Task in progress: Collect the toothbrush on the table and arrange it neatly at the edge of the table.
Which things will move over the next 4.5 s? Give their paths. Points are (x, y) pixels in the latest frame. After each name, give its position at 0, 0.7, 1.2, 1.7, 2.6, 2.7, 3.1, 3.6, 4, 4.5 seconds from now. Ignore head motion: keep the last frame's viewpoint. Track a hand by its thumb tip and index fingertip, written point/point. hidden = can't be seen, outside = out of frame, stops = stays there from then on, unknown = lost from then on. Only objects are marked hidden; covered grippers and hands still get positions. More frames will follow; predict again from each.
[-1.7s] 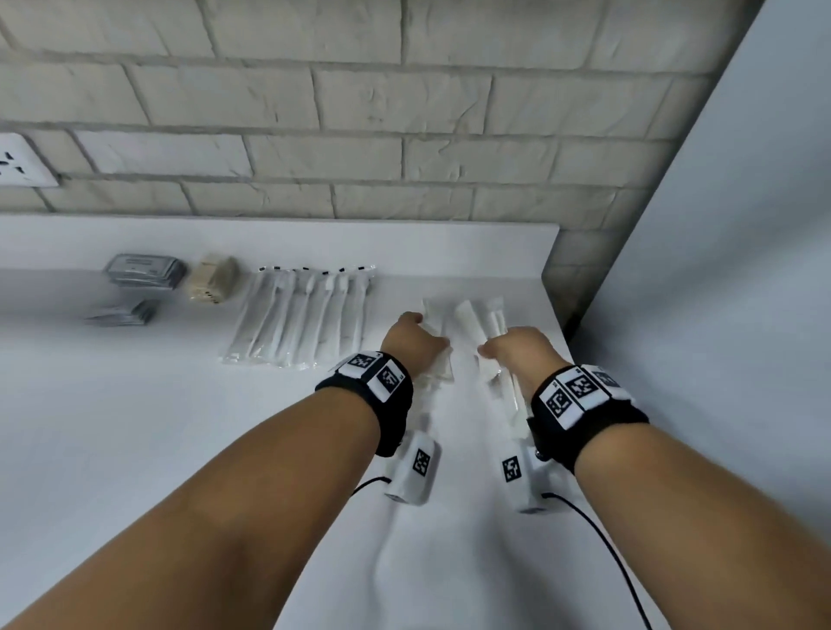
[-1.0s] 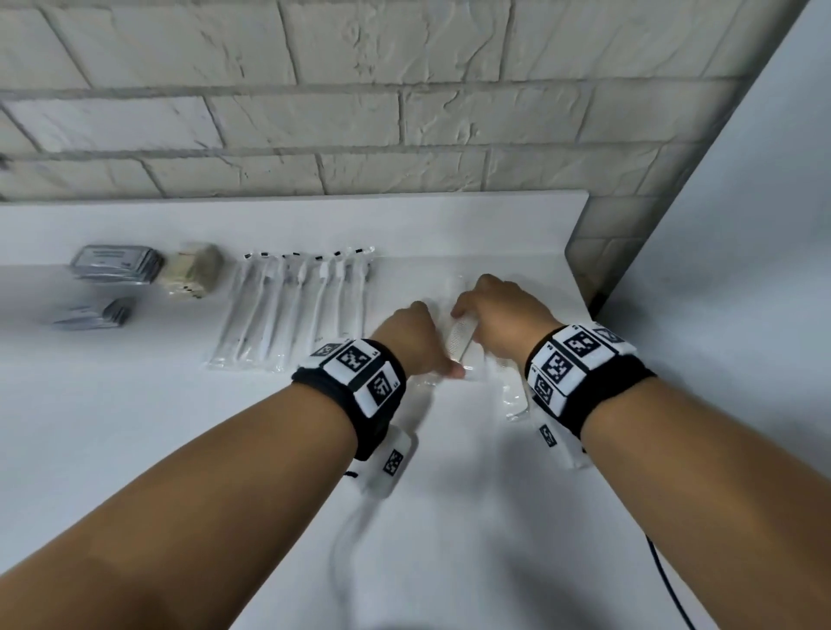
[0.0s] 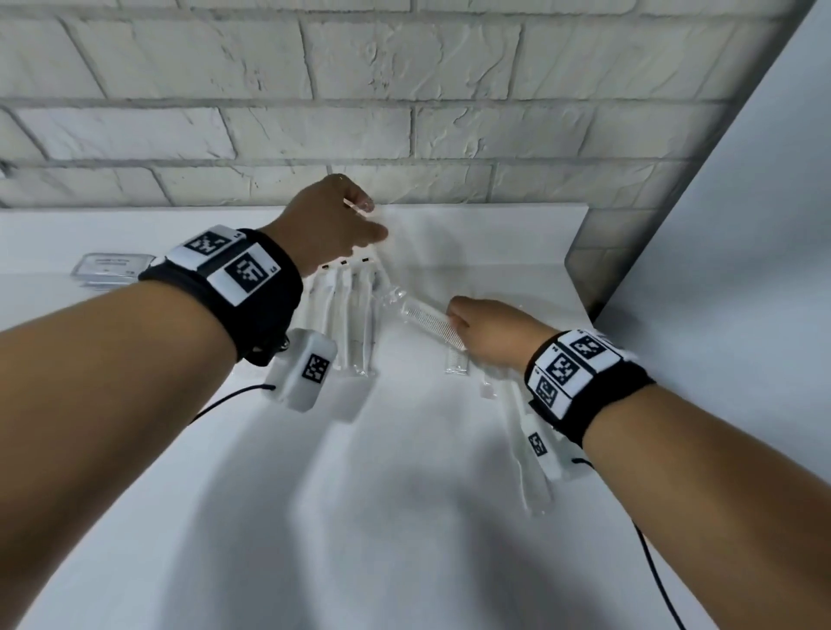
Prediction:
white comb in clear wrapper: (378, 260) (423, 347) (414, 342) (407, 329) (409, 322) (412, 325) (410, 322) (406, 319) (408, 324) (408, 330)
white comb in clear wrapper: (426, 318) (447, 339) (434, 333) (427, 321) (430, 312) stops
white comb in clear wrapper: (457, 356) (457, 356) (457, 356) (457, 356) (457, 356) (472, 345) (479, 355) (453, 339) (471, 322) (460, 316)
left hand: (389, 226)/(371, 208) (417, 263)/(418, 263) (432, 351)/(406, 309) (413, 341)/(410, 290) (419, 319)/(422, 273) (423, 313)/(427, 274) (420, 304)/(418, 274) (413, 290)/(414, 265) (416, 320)/(420, 282) (421, 326)/(427, 291)
right hand: (453, 316)/(454, 327) (489, 308)/(479, 301) (448, 349)/(439, 311) (437, 342)/(430, 301) (487, 309)/(464, 308) (502, 331)/(473, 333) (497, 329)/(481, 337) (488, 330)/(473, 324) (489, 290)/(477, 281) (459, 326)/(450, 289)

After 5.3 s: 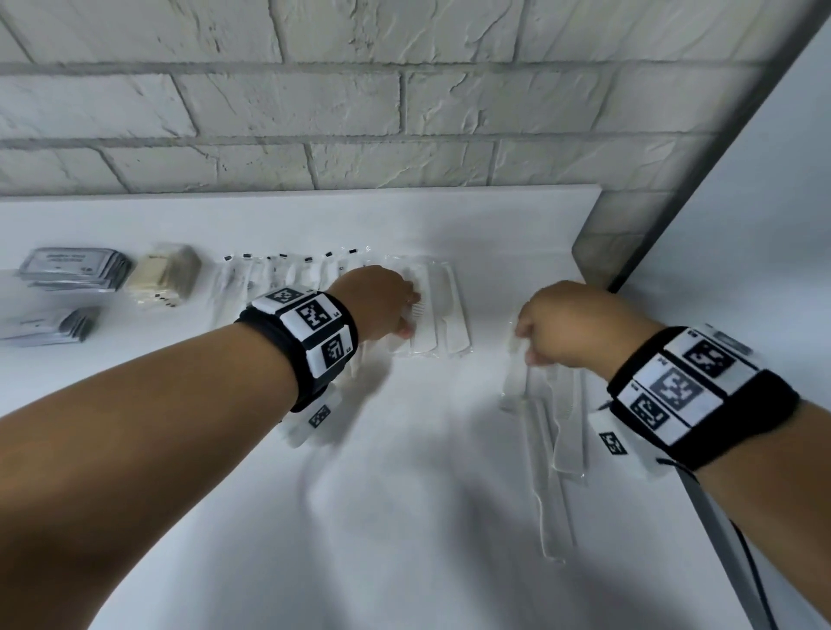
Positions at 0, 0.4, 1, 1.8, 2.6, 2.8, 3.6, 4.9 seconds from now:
white comb in clear wrapper: (451, 307) (451, 307) (449, 324) (449, 309) hidden hidden hidden hidden
white comb in clear wrapper: (517, 364) (503, 330) (479, 314) (484, 312) (484, 312) (484, 312) (483, 316) hidden
white comb in clear wrapper: hidden (566, 358) (566, 358) (566, 358) (566, 358) (566, 358) (523, 313) (514, 312)
left hand: (415, 323)/(418, 285) (420, 305)/(416, 285) (458, 332)/(445, 291) (425, 317)/(420, 272) (486, 331)/(479, 294) (486, 331)/(478, 297) (476, 335)/(474, 300) (516, 324)/(502, 286)
right hand: (532, 352)/(527, 337) (502, 322)/(492, 297) (485, 336)/(474, 287) (532, 292)/(540, 277) (517, 279)/(521, 235) (525, 344)/(525, 286) (515, 331)/(503, 288) (540, 355)/(553, 329)

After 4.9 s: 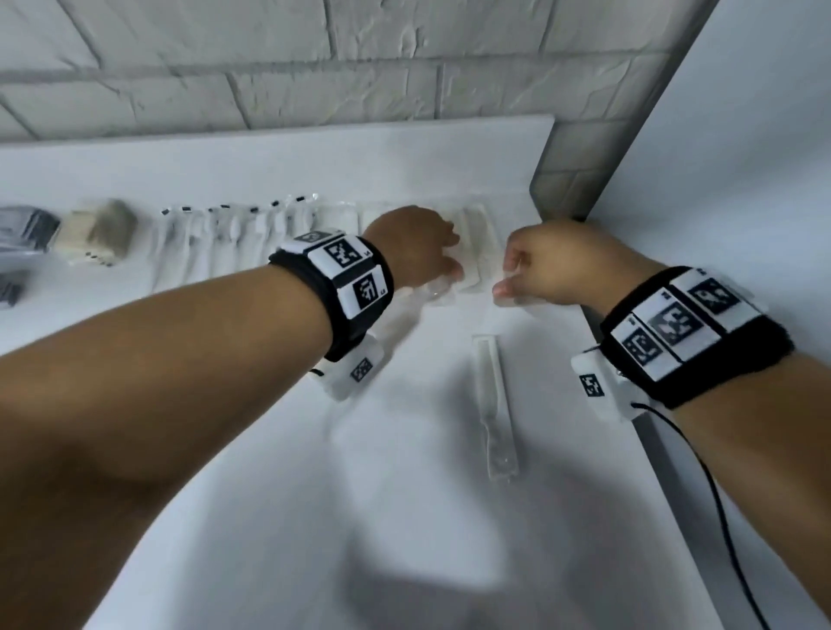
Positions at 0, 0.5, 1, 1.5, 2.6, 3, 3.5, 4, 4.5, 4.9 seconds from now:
white comb in clear wrapper: (486, 247) (486, 247) (486, 247) (522, 246) (490, 249) (503, 257) hidden hidden hidden hidden
white comb in clear wrapper: (495, 405) (549, 364) (551, 299) (533, 258) (517, 259) (529, 273) hidden hidden hidden hidden
left hand: (467, 265)/(454, 228) (473, 279)/(466, 244) (512, 270)/(493, 245) (518, 271)/(501, 234) (483, 274)/(470, 253) (466, 259)/(458, 219) (452, 275)/(447, 237) (406, 271)/(407, 243) (402, 262)/(398, 228) (391, 277)/(391, 241)
right hand: (489, 294)/(504, 268) (541, 363)/(563, 334) (558, 311)/(535, 281) (544, 261)/(515, 238) (511, 279)/(492, 250) (505, 254)/(485, 237) (479, 280)/(461, 259) (448, 262)/(437, 251) (448, 271)/(435, 261) (450, 274)/(436, 257)

